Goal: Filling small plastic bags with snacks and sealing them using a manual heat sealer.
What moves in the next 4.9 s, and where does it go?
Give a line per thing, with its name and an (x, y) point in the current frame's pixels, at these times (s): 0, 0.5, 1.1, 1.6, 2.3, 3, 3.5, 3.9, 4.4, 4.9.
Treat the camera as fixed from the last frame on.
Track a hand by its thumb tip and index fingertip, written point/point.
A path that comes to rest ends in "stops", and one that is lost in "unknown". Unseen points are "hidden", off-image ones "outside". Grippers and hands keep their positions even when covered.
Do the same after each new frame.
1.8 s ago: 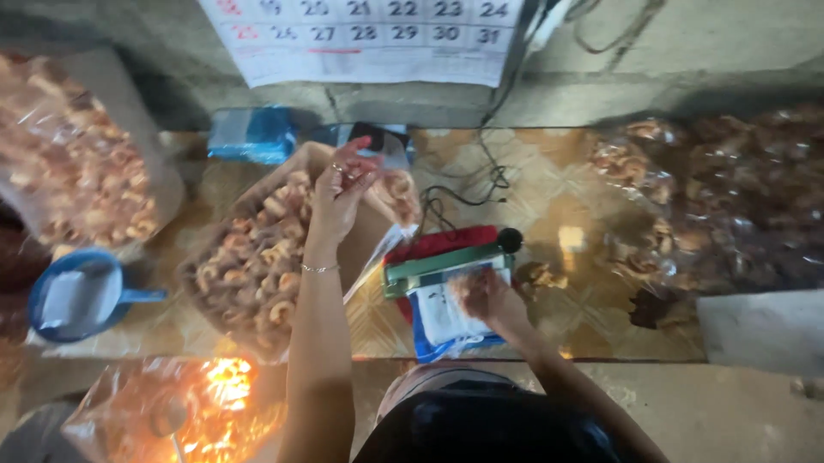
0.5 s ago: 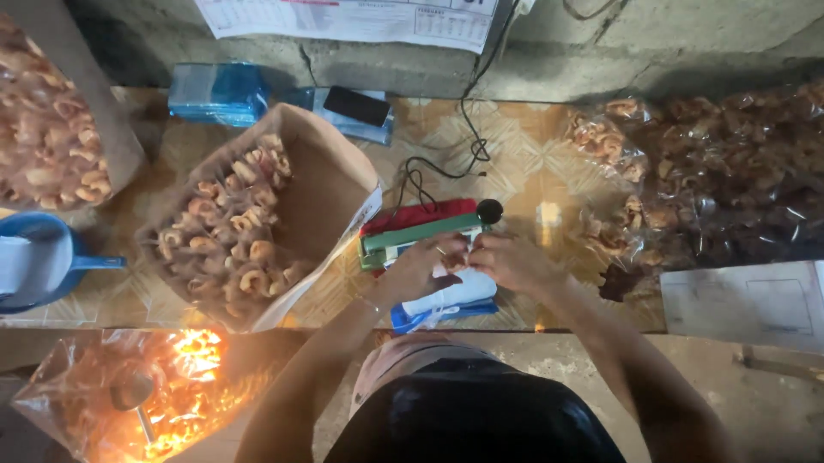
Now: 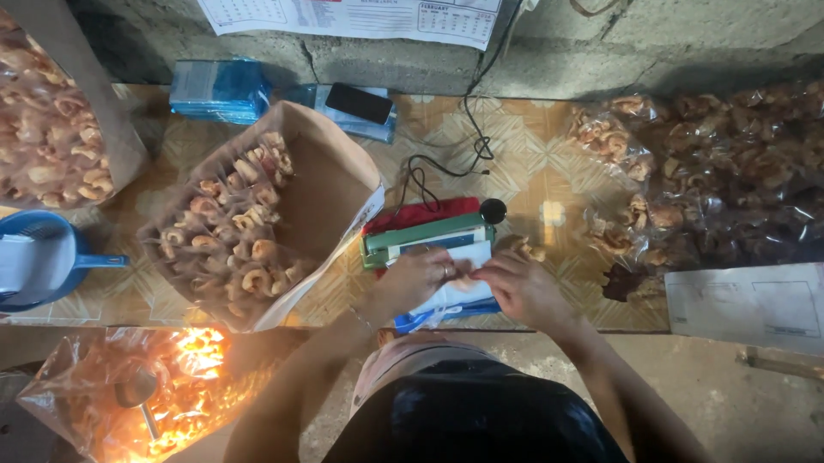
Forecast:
small clear bag of snacks: hidden hidden hidden hidden (272, 142) (403, 156) (488, 222) (500, 243) (480, 236) (456, 260)
left hand: (455, 275)/(450, 274) (438, 261)/(445, 250) (444, 201)/(449, 211) (434, 225)/(443, 205) (298, 145)/(297, 130) (407, 165)/(395, 153) (499, 201)/(500, 190) (498, 295)/(513, 249) (475, 307)/(494, 275) (456, 312)/(463, 246)
right hand: (489, 281)/(483, 281) (467, 256)/(472, 261) (474, 235)/(471, 238) (465, 213)/(463, 208) (467, 212)/(468, 204) (464, 247)/(453, 241) (497, 221)/(500, 189) (507, 214)/(509, 210) (530, 233)/(512, 213) (466, 268)/(464, 266)

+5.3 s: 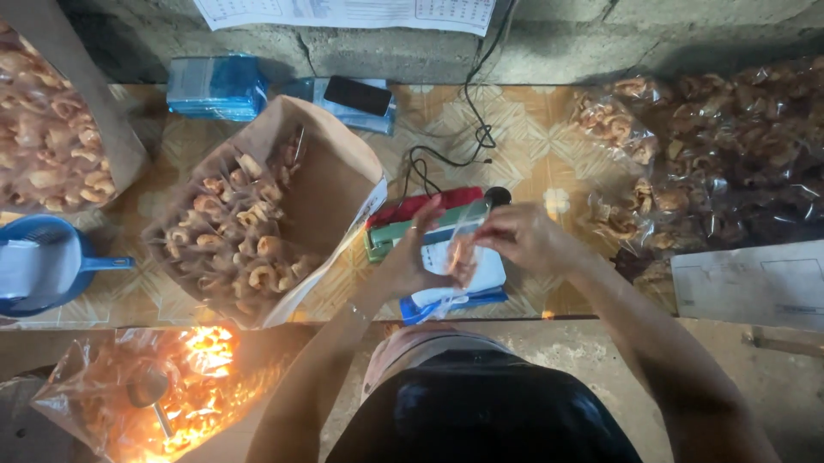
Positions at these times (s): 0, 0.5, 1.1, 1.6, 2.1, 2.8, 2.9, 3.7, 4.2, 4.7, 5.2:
small clear bag of snacks: (462, 253) (495, 259) (507, 261) (511, 263) (523, 264) (490, 239) (505, 247) (460, 262) (468, 274) (469, 269) (473, 249)
green manual heat sealer: (429, 228) (429, 228) (429, 228) (429, 228) (429, 228) (429, 228) (429, 228) (429, 228) (429, 228) (429, 228) (446, 220)
left hand: (466, 287)/(443, 198) (486, 317)/(517, 254) (505, 319)/(526, 259) (494, 311)/(524, 275) (507, 321)/(526, 264) (486, 291)/(492, 241) (490, 293)/(503, 244) (462, 303)/(469, 246) (469, 276)/(462, 260) (452, 248)/(455, 227) (453, 201)/(452, 204)
right hand: (475, 248)/(479, 245) (527, 235)/(510, 210) (529, 232)/(518, 231) (530, 270)/(515, 251) (548, 252)/(541, 246) (606, 200)/(568, 206) (552, 219)/(534, 212) (476, 265)/(477, 264) (499, 273)/(497, 266) (478, 246)/(476, 247) (484, 210)/(505, 197)

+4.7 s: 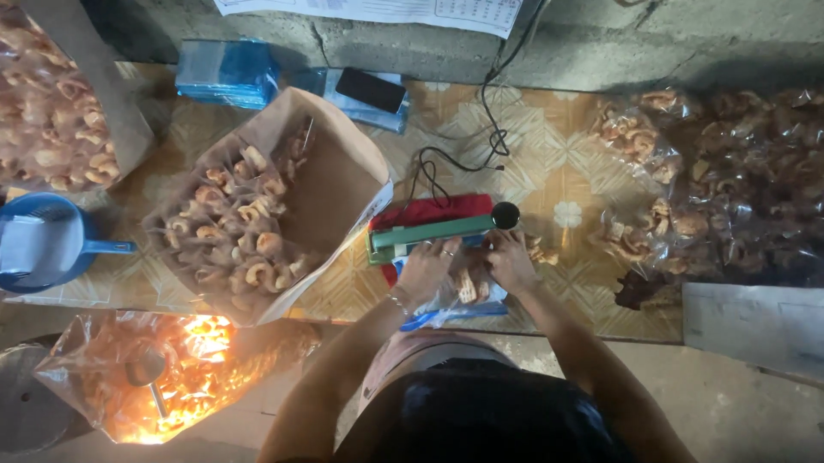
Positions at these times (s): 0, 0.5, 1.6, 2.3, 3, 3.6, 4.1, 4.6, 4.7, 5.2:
small clear bag of snacks: (470, 279) (476, 260) (476, 260) (476, 260) hidden hidden hidden hidden hidden hidden
small clear bag of snacks: hidden hidden (289, 149) (318, 135) (484, 219) (488, 227) (493, 237) (507, 246) (507, 251) (489, 240)
left hand: (453, 258)/(459, 237) (460, 207)/(458, 210) (320, 144)/(301, 137) (293, 133)/(289, 133) (473, 183)/(475, 177) (484, 289)/(511, 235) (453, 233)/(519, 252) (486, 296)/(505, 251) (487, 302)/(504, 262) (476, 300)/(493, 239)
right hand: (481, 256)/(479, 257) (490, 221)/(513, 208) (485, 215)/(481, 199) (476, 255)/(489, 221) (502, 206)/(508, 192) (512, 183)/(510, 184) (517, 216)/(506, 202) (518, 261)/(502, 243) (522, 263)/(513, 245) (550, 248)/(562, 243)

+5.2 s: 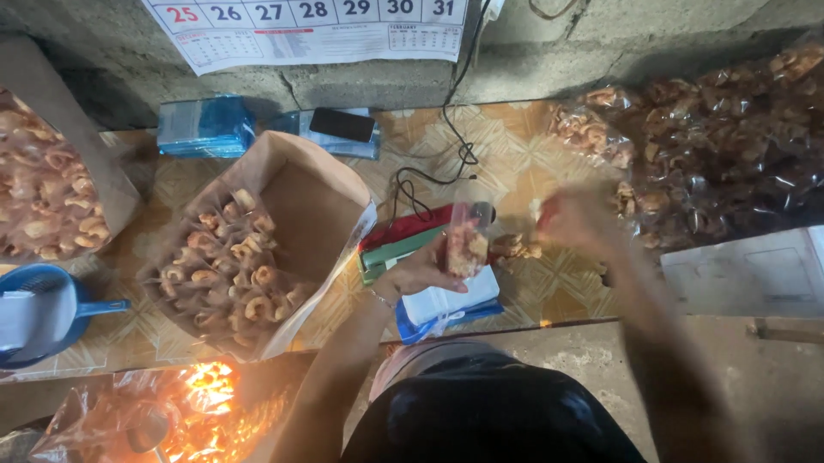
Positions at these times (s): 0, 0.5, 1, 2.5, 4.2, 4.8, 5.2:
small clear bag of snacks: (467, 240) (479, 247) (463, 269) (461, 270) (454, 266) hidden hidden
small clear bag of snacks: hidden hidden hidden hidden (354, 148) (480, 219) (485, 213)
green manual heat sealer: (412, 251) (412, 251) (412, 251) (434, 246) (421, 246) stops
left hand: (465, 296)/(470, 238) (477, 304)/(488, 264) (464, 312)/(466, 266) (438, 218)/(440, 218) (335, 136)/(332, 140) (472, 192)/(490, 165) (481, 279)/(503, 238)
right hand: (524, 238)/(535, 232) (520, 223)/(507, 207) (476, 267)/(471, 271) (484, 228)/(479, 224) (454, 267)/(454, 255) (482, 194)/(486, 172) (490, 191)/(487, 177)

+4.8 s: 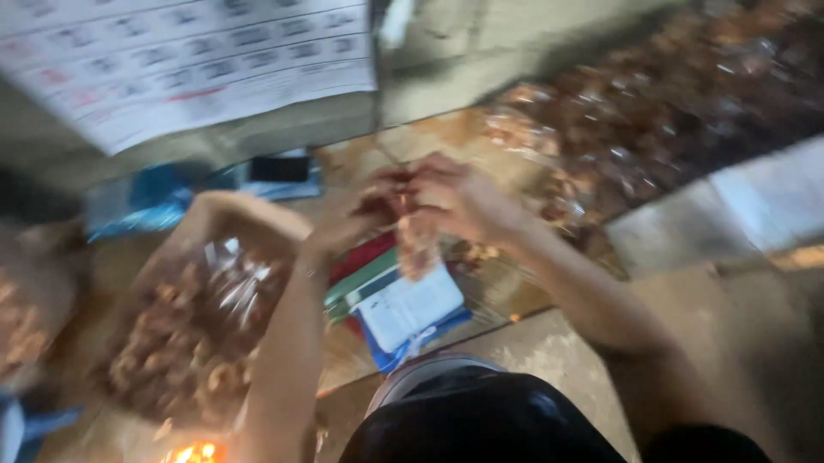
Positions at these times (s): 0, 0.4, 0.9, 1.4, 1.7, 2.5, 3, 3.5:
small clear bag of snacks: (415, 239) (415, 234) (412, 250) (428, 265) (421, 271) (412, 282) (414, 293) (411, 306)
left hand: (402, 215)/(413, 186) (427, 297)/(440, 253) (427, 307)/(431, 270) (432, 323)/(448, 291) (387, 299)/(446, 283) (426, 329)/(424, 284) (428, 337)/(409, 273) (412, 326)/(414, 335)
right hand: (409, 216)/(408, 194) (410, 214)/(405, 201) (461, 243)/(437, 224) (441, 246)/(433, 235) (439, 227)/(444, 219) (472, 242)/(469, 219) (428, 295)/(435, 293) (445, 301)/(440, 303)

